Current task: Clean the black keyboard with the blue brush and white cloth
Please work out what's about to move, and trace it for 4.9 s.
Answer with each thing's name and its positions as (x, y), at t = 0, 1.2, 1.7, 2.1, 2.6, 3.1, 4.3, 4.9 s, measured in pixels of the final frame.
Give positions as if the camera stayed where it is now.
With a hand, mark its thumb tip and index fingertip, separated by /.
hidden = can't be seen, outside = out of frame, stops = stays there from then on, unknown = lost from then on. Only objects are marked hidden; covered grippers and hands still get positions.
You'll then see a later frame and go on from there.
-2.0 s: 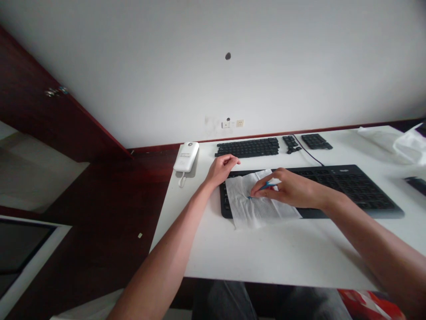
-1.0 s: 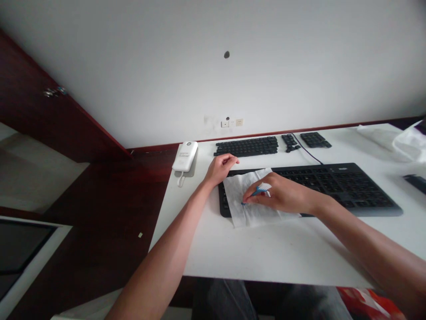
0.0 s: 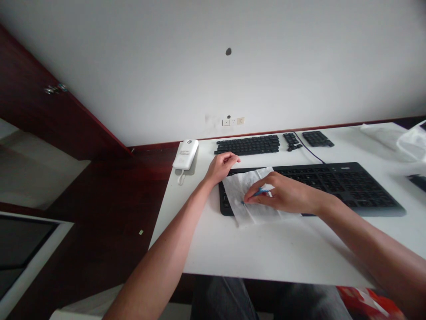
blue brush with white bristles: (259, 192) (264, 185) (267, 189) (267, 189) (265, 189) (268, 190) (265, 186) (269, 180)
white cleaning cloth: (256, 198) (264, 196) stops
right hand: (248, 201)/(244, 203) (254, 195)/(252, 197) (259, 197)/(254, 201) (260, 198)/(255, 201) (257, 198)/(254, 200) (258, 198)/(255, 203) (256, 193)/(254, 195) (260, 189)/(257, 193)

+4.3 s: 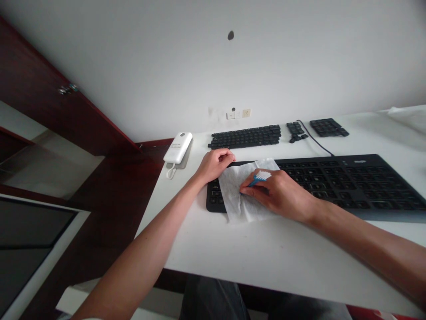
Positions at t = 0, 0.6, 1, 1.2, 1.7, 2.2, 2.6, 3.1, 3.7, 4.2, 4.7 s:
blue brush with white bristles: (255, 181) (259, 175) (261, 176) (259, 179) (257, 188) (258, 180) (271, 172) (274, 156) (267, 165) (261, 171) (262, 171)
white cleaning cloth: (253, 192) (253, 193) (254, 194) (254, 194) (253, 195) (251, 193) (250, 193) (260, 191) (278, 190) stops
right hand: (243, 189)/(243, 191) (248, 184)/(247, 188) (250, 188)/(249, 192) (250, 189)/(250, 193) (248, 199)/(246, 203) (246, 191)/(245, 194) (251, 178)/(243, 178) (261, 162)/(256, 166) (255, 173)/(262, 185) (249, 180)/(251, 191) (250, 180)/(252, 189)

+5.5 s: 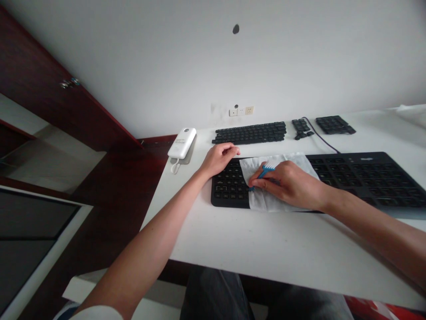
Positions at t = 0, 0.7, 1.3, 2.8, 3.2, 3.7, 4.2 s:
blue brush with white bristles: (262, 174) (265, 173) (268, 163) stops
right hand: (254, 182)/(250, 188) (254, 182)/(250, 188) (259, 169)/(254, 175) (259, 168)/(254, 174) (258, 168)/(252, 173) (259, 169)/(252, 175) (258, 171)/(251, 177)

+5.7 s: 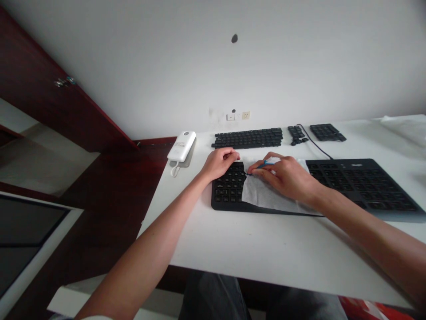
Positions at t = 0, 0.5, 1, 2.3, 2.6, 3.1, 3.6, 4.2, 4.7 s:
blue brush with white bristles: (262, 165) (261, 162) (262, 163) (280, 149) (286, 142) (270, 156) (269, 162) (274, 164) (277, 159)
white cleaning cloth: (278, 186) (276, 184) (277, 185) (289, 185) (290, 175) (286, 178) stops
right hand: (254, 169)/(248, 173) (253, 166)/(247, 172) (254, 167)/(247, 172) (270, 153)/(268, 163) (273, 147)/(272, 156) (260, 162)/(256, 170) (259, 167)/(257, 175) (261, 172)/(258, 175) (263, 167)/(261, 174)

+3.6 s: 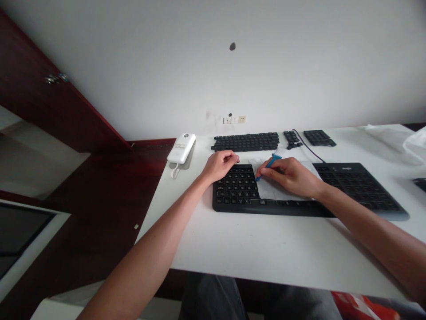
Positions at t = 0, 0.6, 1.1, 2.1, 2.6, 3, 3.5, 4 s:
blue brush with white bristles: (270, 164) (274, 167) (277, 162) (274, 171) (273, 168) (276, 160) (272, 165) (278, 158)
right hand: (260, 170)/(257, 177) (262, 175)/(258, 178) (264, 170)/(261, 177) (263, 176)/(258, 180) (264, 173)/(259, 179) (265, 165)/(261, 172) (263, 170)/(256, 175) (265, 163)/(259, 169)

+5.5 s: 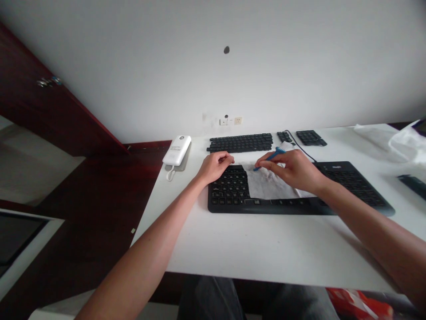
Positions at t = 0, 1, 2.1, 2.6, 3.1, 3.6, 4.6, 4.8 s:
blue brush with white bristles: (272, 156) (268, 170) (268, 162) (268, 163) (268, 162) stops
right hand: (259, 164)/(255, 171) (258, 175)/(256, 179) (259, 168)/(258, 176) (258, 169)/(259, 178) (259, 169)/(258, 178) (259, 163)/(255, 170) (256, 167)/(256, 173) (256, 167)/(256, 172)

